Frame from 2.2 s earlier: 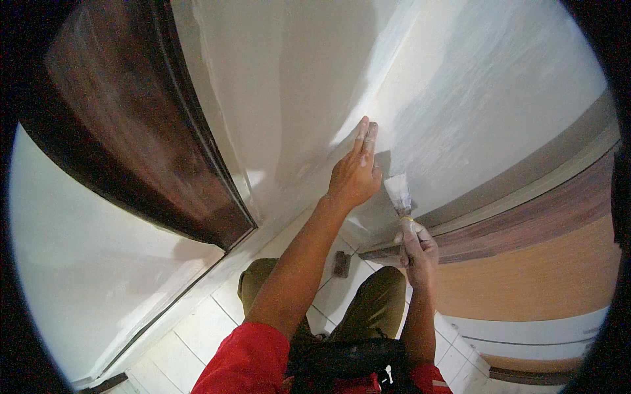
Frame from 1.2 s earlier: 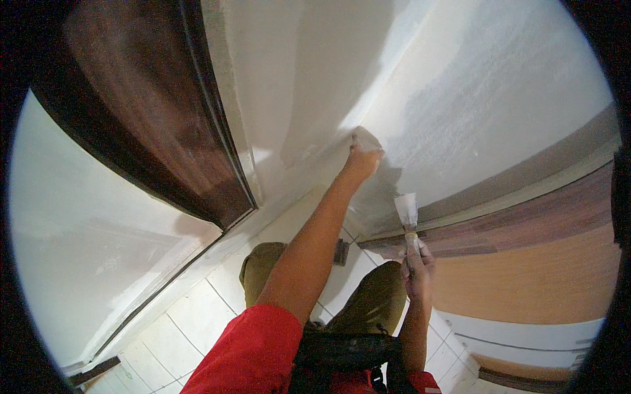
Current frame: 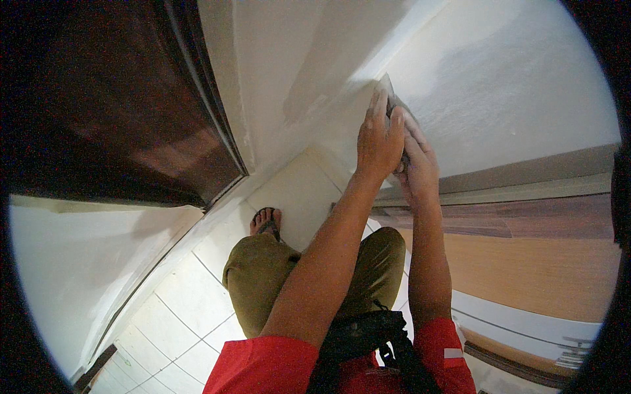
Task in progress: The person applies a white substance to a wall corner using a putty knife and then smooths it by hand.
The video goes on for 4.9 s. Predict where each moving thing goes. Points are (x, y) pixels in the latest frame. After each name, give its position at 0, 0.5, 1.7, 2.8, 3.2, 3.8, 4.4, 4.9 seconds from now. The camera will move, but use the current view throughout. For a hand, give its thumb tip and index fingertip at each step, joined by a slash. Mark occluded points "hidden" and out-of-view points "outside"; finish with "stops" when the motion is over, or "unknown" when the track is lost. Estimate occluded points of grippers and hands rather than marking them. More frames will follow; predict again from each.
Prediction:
metal putty knife: (392, 108) (387, 102) (382, 107) (380, 103) (369, 187) (334, 225) (349, 200) outside
left hand: (397, 111)/(378, 91) (392, 108)/(378, 91) (381, 111)/(373, 93) (381, 111)/(372, 96) (375, 160)/(360, 153) (367, 125)/(360, 104) (368, 126)/(364, 112) (265, 182)/(263, 170)
right hand: (401, 130)/(394, 113) (400, 124)/(393, 110) (391, 126)/(387, 114) (391, 130)/(386, 115) (365, 187)/(363, 182) (329, 229)/(333, 220) (341, 204)/(345, 197) (431, 7)/outside

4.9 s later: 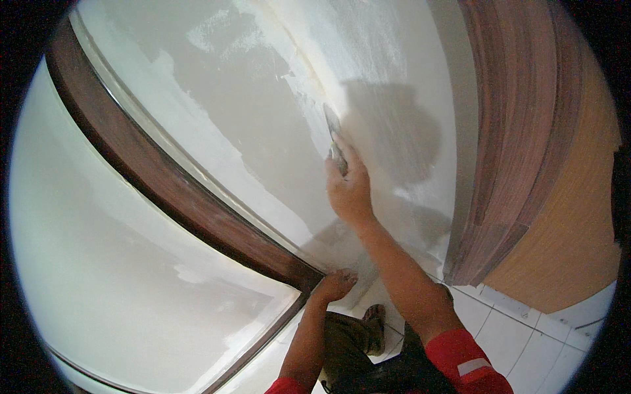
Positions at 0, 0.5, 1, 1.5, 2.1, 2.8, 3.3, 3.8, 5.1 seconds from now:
metal putty knife: (335, 138) (314, 135) (318, 141) (322, 143) (318, 127) (313, 115) (314, 115) (297, 105) (305, 99)
left hand: (354, 277)/(354, 271) (358, 286)/(356, 275) (381, 291)/(381, 282) outside (236, 368)/(243, 375) (224, 359)/(227, 367) stops
right hand: (332, 164)/(338, 139) (297, 157)/(318, 125) (303, 162)/(329, 140) (311, 152)/(327, 147) (310, 138)/(322, 134) (301, 129)/(315, 124) (305, 128)/(319, 122) (290, 115)/(306, 111) (292, 111)/(309, 109)

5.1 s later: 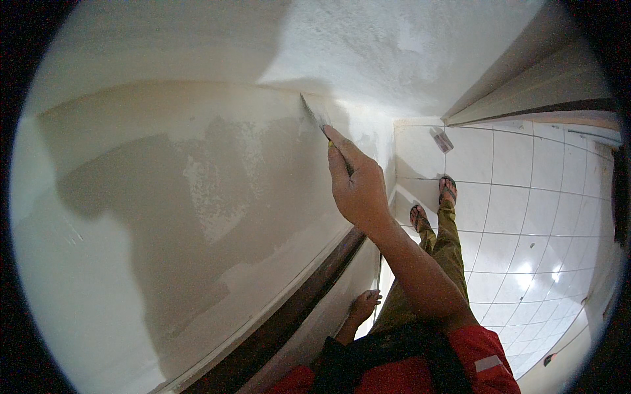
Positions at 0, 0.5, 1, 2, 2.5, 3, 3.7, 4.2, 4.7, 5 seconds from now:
metal putty knife: (322, 127) (321, 149) (314, 142) (312, 142) (303, 142) (296, 132) (333, 136) (327, 127) (327, 128) (335, 128)
right hand: (333, 152)/(331, 131) (334, 173)/(330, 145) (329, 173)/(319, 143) (321, 169)/(315, 141) (316, 168)/(311, 140) (317, 163)/(310, 135) (350, 161)/(342, 135) (340, 155)/(335, 131) (341, 153)/(334, 129) (345, 155)/(339, 136)

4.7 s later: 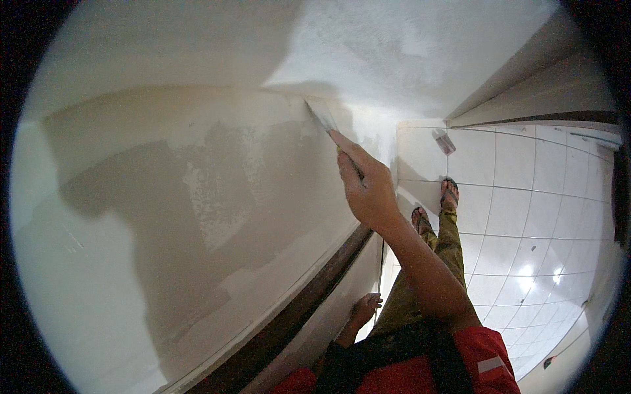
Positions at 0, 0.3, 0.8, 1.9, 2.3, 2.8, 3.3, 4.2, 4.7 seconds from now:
metal putty knife: (329, 131) (337, 131) (315, 156) (282, 130) (263, 125) (226, 135) (377, 73) (337, 56) (326, 67)
left hand: (378, 295)/(380, 296) (377, 295)/(380, 297) (379, 292)/(382, 292) (379, 288)/(382, 284) (381, 286)/(384, 282) (383, 280)/(387, 275) (396, 270)/(400, 264) (435, 272)/(437, 271) (431, 270)/(435, 266)
right hand: (342, 157)/(336, 133) (347, 159)/(341, 139) (337, 188)/(328, 155) (298, 167)/(292, 130) (277, 170)/(274, 121) (243, 194)/(243, 126) (407, 117)/(397, 72) (398, 86)/(332, 41) (387, 87)/(313, 47)

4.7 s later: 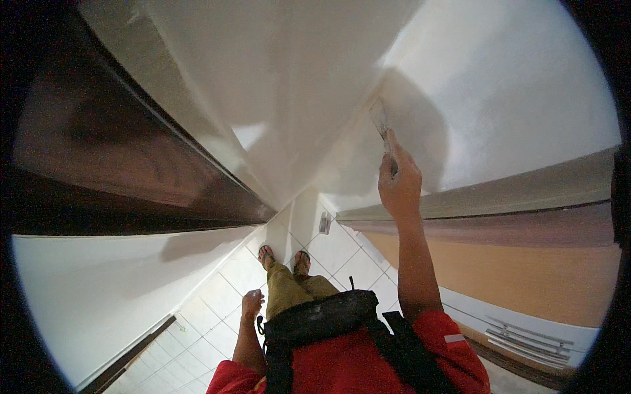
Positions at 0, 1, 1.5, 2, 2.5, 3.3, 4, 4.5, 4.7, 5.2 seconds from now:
metal putty knife: (385, 134) (401, 136) (401, 129) (405, 120) (393, 134) (358, 284) (337, 293) (304, 343) (318, 321) (325, 316)
left hand: (258, 289)/(261, 289) (263, 287)/(266, 289) (261, 288)/(264, 291) (267, 295)/(264, 295) (259, 283)/(262, 285) (325, 174)/(329, 144) (330, 112)/(350, 81) (329, 119)/(342, 103) (327, 80)/(342, 61) (349, 56)/(377, 26)
right hand: (387, 157)/(393, 128) (403, 154)/(407, 124) (405, 149)/(405, 121) (409, 141)/(409, 114) (399, 156)/(401, 129) (352, 290)/(357, 286) (333, 297)/(337, 294) (299, 340)/(300, 339) (318, 322)/(318, 321) (326, 315)/(324, 314)

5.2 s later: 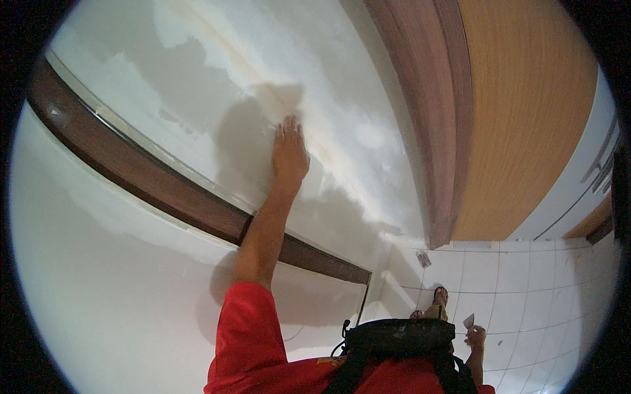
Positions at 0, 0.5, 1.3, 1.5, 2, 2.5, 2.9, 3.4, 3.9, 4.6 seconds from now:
metal putty knife: (470, 327) (481, 314) (491, 278) (480, 272) (376, 217) (318, 162) (314, 159) (311, 160) (303, 167) (304, 148)
left hand: (304, 150)/(297, 122) (320, 167)/(315, 141) (312, 178)/(303, 150) (330, 200)/(320, 183) (362, 329)/(358, 332) (320, 345)/(322, 352) (316, 341)/(319, 347) (317, 341)/(320, 346) stops
right hand: (470, 326)/(469, 327) (480, 314)/(482, 314) (490, 277)/(490, 281) (479, 270)/(478, 271) (377, 225)/(369, 217) (319, 180)/(323, 168) (319, 174)/(319, 159) (314, 180)/(314, 165) (302, 183)/(306, 165) (305, 166)/(308, 147)

